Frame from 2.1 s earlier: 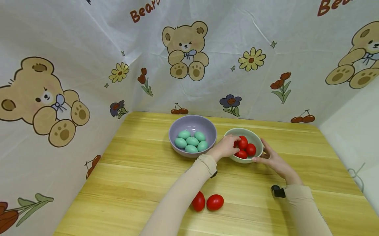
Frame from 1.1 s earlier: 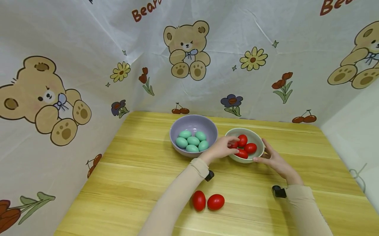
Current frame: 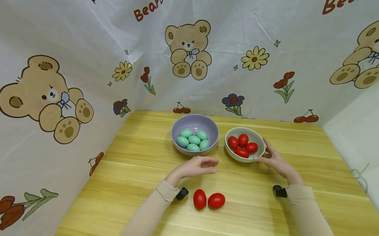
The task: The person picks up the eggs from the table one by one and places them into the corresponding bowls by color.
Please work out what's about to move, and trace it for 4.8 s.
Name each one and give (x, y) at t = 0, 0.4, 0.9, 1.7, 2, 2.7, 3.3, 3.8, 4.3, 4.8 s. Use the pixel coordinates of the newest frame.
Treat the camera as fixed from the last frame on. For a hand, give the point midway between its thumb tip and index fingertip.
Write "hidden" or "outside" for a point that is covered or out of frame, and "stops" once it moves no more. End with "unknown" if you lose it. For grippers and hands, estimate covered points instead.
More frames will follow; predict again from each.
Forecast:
red egg: (200, 199) (200, 199) (200, 199) (200, 199) (200, 200) (199, 191) (211, 164) (221, 149) (231, 141) (235, 144)
left hand: (219, 167) (209, 181) (207, 195) (205, 202) (205, 203) (205, 194) (217, 166) (229, 149) (238, 141) (242, 143)

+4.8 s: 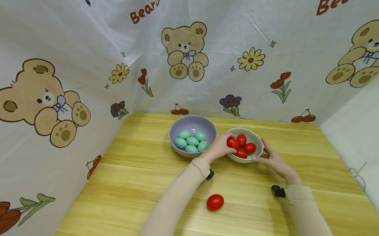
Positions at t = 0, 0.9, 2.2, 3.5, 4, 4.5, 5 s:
red egg: (215, 202) (215, 202) (215, 202) (215, 202) (216, 203) (215, 203) (218, 189)
left hand: (240, 144) (240, 146) (236, 151) (222, 204) (221, 207) (222, 207) (225, 192)

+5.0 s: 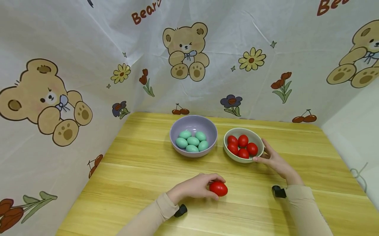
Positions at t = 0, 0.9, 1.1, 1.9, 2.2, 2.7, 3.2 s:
red egg: (219, 189) (236, 150) (238, 147) (242, 141) stops
left hand: (225, 191) (243, 150) (245, 146) (248, 141) (249, 143) (248, 142) (246, 140)

